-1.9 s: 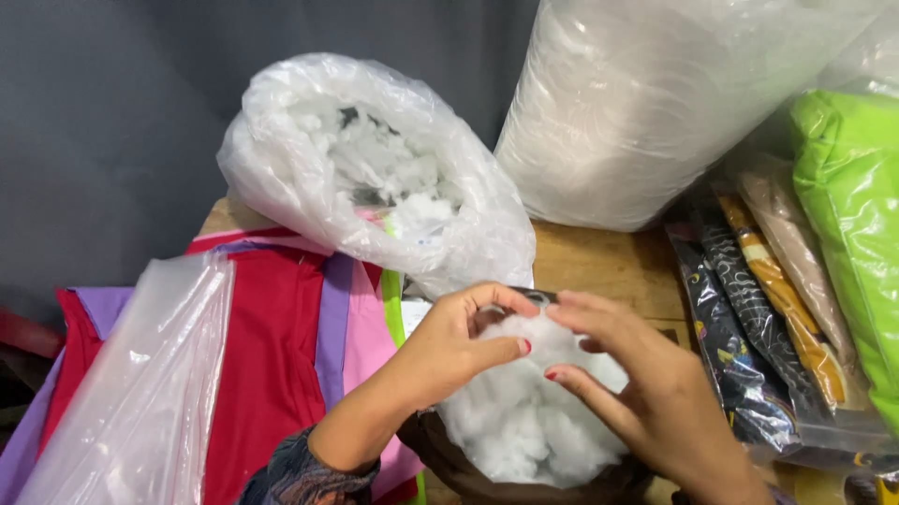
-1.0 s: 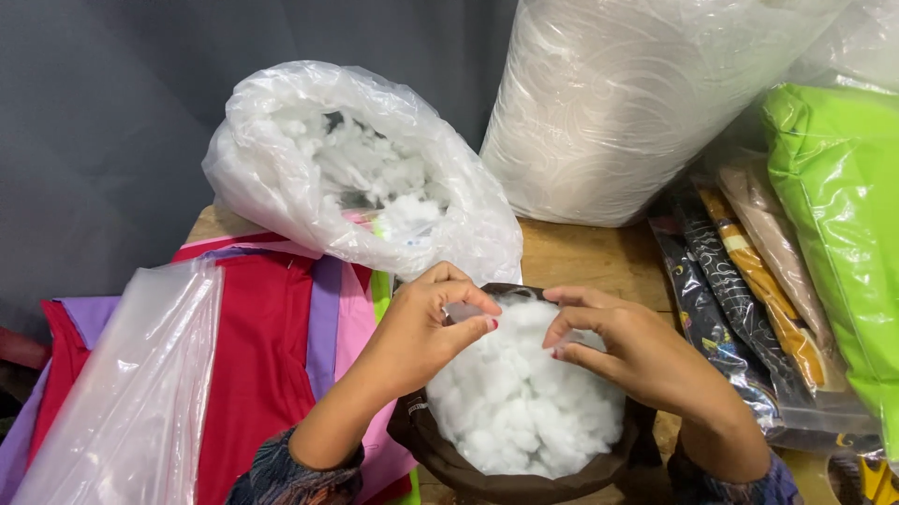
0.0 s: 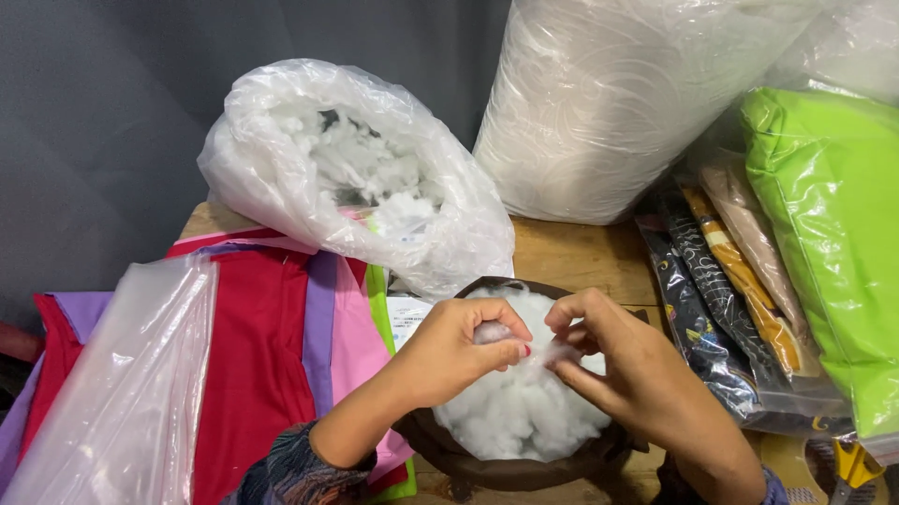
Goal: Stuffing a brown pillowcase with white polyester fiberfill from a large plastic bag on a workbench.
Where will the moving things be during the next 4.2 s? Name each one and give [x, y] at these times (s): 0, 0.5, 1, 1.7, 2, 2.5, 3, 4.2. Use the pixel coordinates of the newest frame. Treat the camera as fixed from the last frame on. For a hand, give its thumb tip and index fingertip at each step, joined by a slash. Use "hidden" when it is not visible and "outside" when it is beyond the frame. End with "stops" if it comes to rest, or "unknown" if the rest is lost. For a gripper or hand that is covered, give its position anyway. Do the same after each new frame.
brown pillowcase: [520, 384] [520, 384] [524, 393] [531, 408] [530, 409] [524, 388] [528, 391] [523, 378]
tuft of white fiberfill: [517, 339] [568, 301] hidden hidden hidden hidden hidden hidden
left hand: [527, 350]/[527, 348] [502, 313]/[513, 305] [521, 449]/[522, 365] [526, 414]/[524, 355] [529, 387]/[528, 331] [527, 447]/[517, 356] [523, 413]/[513, 385] [495, 325]/[494, 285]
right hand: [551, 364]/[554, 332] [585, 332]/[586, 324] [535, 427]/[528, 351] [586, 439]/[554, 349] [565, 377]/[536, 328] [522, 421]/[524, 355] [543, 407]/[534, 351] [527, 363]/[515, 292]

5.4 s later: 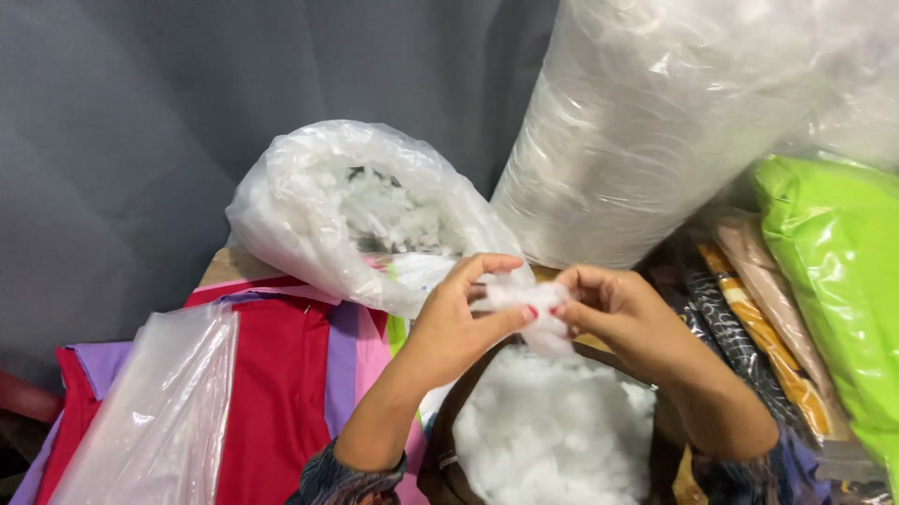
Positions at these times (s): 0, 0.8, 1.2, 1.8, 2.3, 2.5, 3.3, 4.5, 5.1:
tuft of white fiberfill: [527, 309] [568, 384] [556, 360] [527, 340] [538, 333] [550, 345] [594, 384] [573, 396] hidden
left hand: [528, 313]/[516, 263] [583, 401]/[581, 343] [555, 368]/[531, 358] [530, 336]/[496, 351] [530, 338]/[521, 331] [538, 344]/[530, 344] [588, 402]/[573, 384] [571, 423]/[577, 409] [524, 500]/[550, 406]
right hand: [553, 313]/[547, 308] [612, 399]/[601, 377] [646, 401]/[640, 395] [664, 388]/[661, 387] [566, 464]/[559, 451] [546, 453]/[537, 453] [606, 407]/[592, 370] [582, 410]/[569, 377] [574, 479]/[552, 392]

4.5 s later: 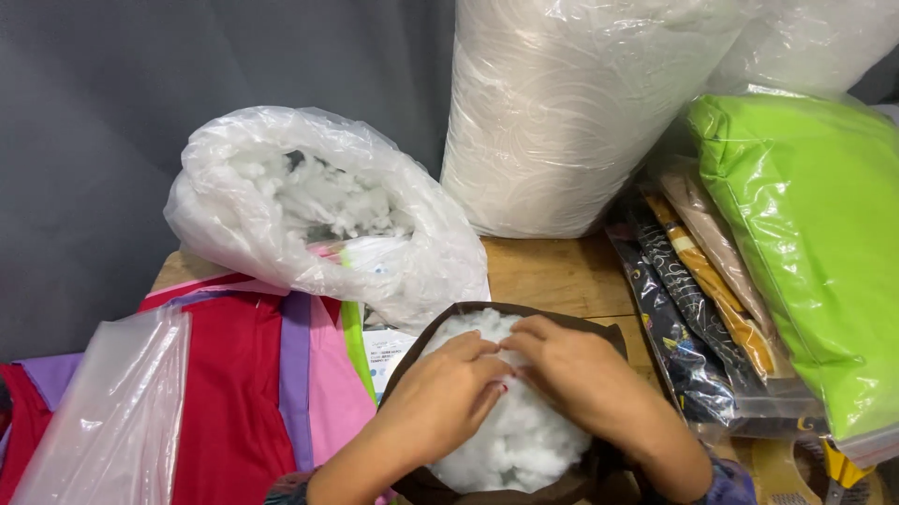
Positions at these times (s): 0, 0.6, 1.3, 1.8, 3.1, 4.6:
left hand: [503, 388]/[511, 375] [474, 468]/[500, 375] [464, 350]/[476, 318] [478, 351]/[483, 335] [469, 362]/[473, 327] [516, 438]/[499, 360]
right hand: [517, 375]/[505, 345] [527, 443]/[504, 362] [499, 356]/[488, 330] [502, 371]/[487, 338] [521, 397]/[492, 353] [513, 437]/[506, 379]

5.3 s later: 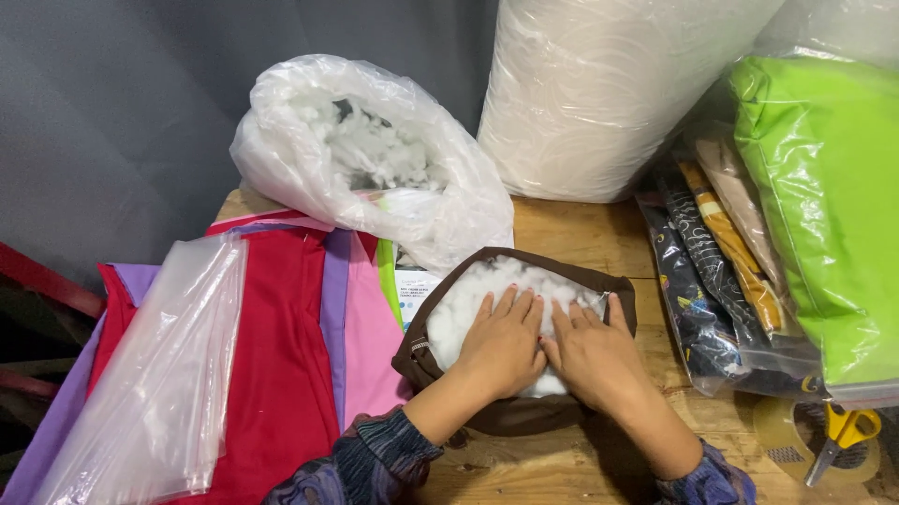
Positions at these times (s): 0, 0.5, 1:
left hand: [541, 349]/[538, 300] [419, 375]/[402, 353] [423, 337]/[411, 317]
right hand: [541, 338]/[555, 307] [466, 380]/[438, 332] [481, 358]/[455, 330]

